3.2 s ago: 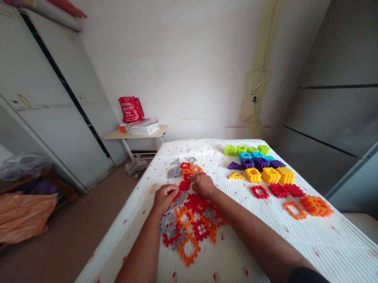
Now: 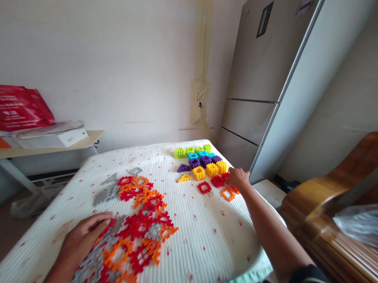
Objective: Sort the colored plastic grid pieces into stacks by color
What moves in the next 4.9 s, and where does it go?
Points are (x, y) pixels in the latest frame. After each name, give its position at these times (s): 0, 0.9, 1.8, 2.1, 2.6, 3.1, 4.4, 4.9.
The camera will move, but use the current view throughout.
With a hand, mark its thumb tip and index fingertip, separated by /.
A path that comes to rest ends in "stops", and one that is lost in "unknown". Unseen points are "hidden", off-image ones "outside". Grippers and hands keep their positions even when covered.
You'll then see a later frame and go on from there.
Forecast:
red window-grid square piece: (128, 193) (128, 193) (142, 187) (146, 183) (180, 201) (184, 201) (217, 180) (217, 180)
right hand: (228, 178)/(229, 175) (171, 187)/(168, 184) (150, 187)/(149, 183) (150, 178)/(147, 178) (179, 194)/(175, 198) (183, 207)/(189, 201) (216, 182)/(220, 184) (203, 194)/(203, 194)

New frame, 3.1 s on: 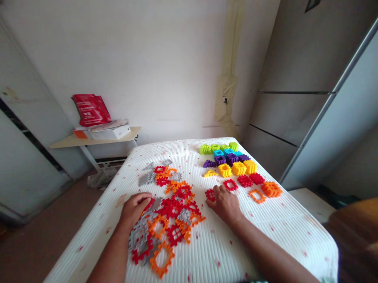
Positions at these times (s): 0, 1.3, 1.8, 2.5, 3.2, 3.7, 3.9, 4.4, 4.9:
red window-grid square piece: (211, 194) (245, 179) stops
red square frame piece: (160, 169) (160, 169) (160, 169) (160, 169) (160, 169) (159, 169) (161, 164) (211, 205) (210, 205)
right hand: (210, 199)/(215, 194) (244, 181)/(248, 183) (230, 191)/(229, 191) (230, 188)/(233, 192) (177, 173)/(174, 169) (159, 172)/(159, 167) (161, 167)/(162, 166) (206, 194)/(211, 205) (212, 212)/(216, 206)

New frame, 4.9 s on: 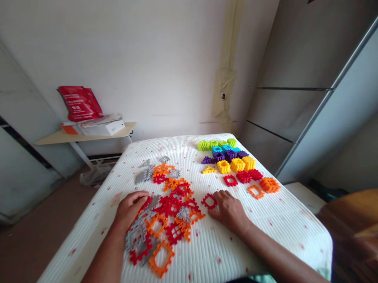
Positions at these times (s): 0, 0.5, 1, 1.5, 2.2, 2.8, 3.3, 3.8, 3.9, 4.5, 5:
red square frame piece: (209, 201) (230, 177) (230, 178) (230, 180) (230, 180) (230, 180) (230, 180) (230, 180) hidden hidden hidden
red square frame piece: (159, 178) (159, 178) (159, 178) (159, 178) (158, 179) (193, 185) (208, 193) (213, 186) (224, 179) (230, 178) (230, 178)
right hand: (212, 208)/(215, 202) (231, 181)/(235, 180) (231, 182)/(235, 182) (223, 180)/(226, 180) (162, 179)/(162, 180) (200, 188)/(198, 192) (212, 196)/(215, 195) (215, 193)/(218, 188) (224, 186)/(228, 181) (231, 182)/(235, 181) (225, 179)/(227, 177)

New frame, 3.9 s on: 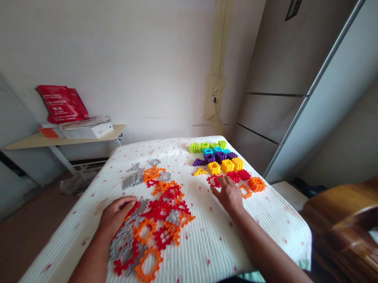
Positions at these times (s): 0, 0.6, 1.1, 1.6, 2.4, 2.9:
red triangle piece: (151, 183) (151, 183) (151, 183) (150, 184) (185, 186) (202, 195)
right hand: (214, 187)/(217, 183) (221, 183)/(225, 182) (214, 181)/(216, 179) (155, 186)/(155, 188) (188, 191)/(189, 192) (214, 191)/(203, 190)

